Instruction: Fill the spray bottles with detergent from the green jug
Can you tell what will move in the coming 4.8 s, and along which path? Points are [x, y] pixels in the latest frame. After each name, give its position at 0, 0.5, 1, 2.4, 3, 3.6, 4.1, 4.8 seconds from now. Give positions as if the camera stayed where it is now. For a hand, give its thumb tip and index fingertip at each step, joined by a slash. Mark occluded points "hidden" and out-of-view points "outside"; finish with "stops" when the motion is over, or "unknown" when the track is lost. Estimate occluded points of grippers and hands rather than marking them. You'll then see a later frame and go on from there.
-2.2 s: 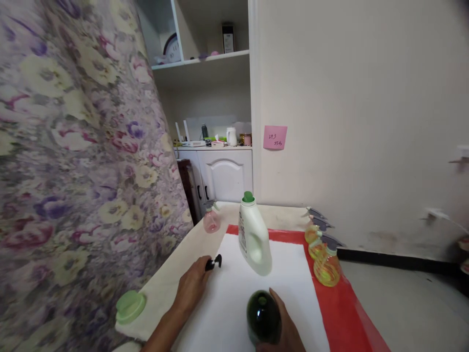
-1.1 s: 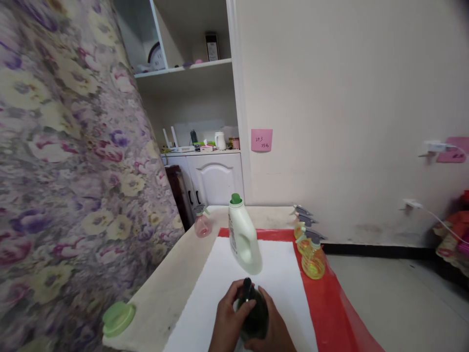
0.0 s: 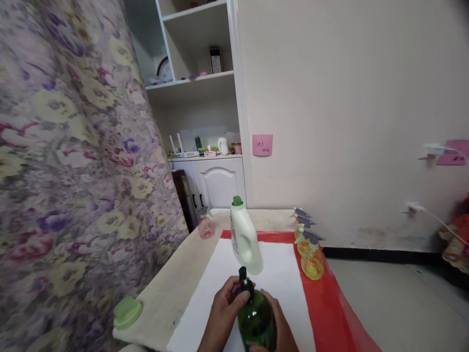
dark green bottle: [257, 322] [258, 324] [255, 325] [253, 320] [254, 326] [251, 327] [249, 331] [254, 333]
black pump head: [245, 280] [245, 278] [242, 278] [239, 278] [242, 285] [239, 284] [235, 287] [235, 291]
left hand: [250, 291]/[250, 284] [248, 289]/[249, 283] [243, 288]/[249, 279] [246, 289]/[244, 282] [245, 294]/[250, 286] [244, 295]/[249, 286] [246, 296]/[250, 292] [251, 296]/[251, 298]
right hand: [254, 349]/[260, 291] [262, 349]/[257, 295] [263, 346]/[251, 304] outside/[250, 305] outside/[249, 315] outside/[247, 308] outside/[246, 310] outside/[247, 300]

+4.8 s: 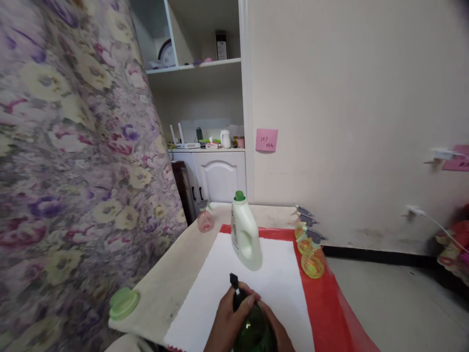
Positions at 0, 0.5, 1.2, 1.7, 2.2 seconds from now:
left hand: [253, 294]/[252, 296] [255, 307]/[255, 303] [253, 294]/[253, 297] stops
right hand: outside/[247, 297] [256, 344]/[241, 307] [259, 332]/[246, 297] [258, 317]/[247, 299] [254, 318]/[245, 301]

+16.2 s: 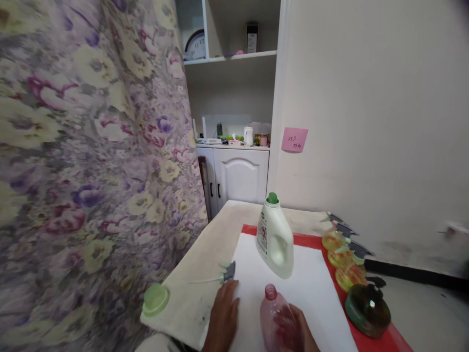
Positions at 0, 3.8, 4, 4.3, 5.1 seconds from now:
pink translucent bottle: [279, 323] [247, 304] stops
pale green detergent jug: [276, 239] hidden [306, 310] [307, 311] [312, 305]
left hand: [235, 298]/[237, 283] [259, 288]/[262, 283] stops

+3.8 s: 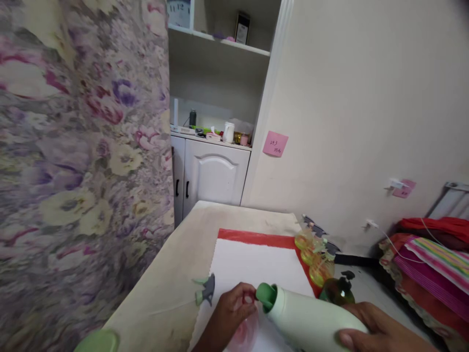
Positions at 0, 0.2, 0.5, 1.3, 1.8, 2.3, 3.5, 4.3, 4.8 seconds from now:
pale green detergent jug: hidden [314, 322] [314, 322] [319, 315] [321, 313] stops

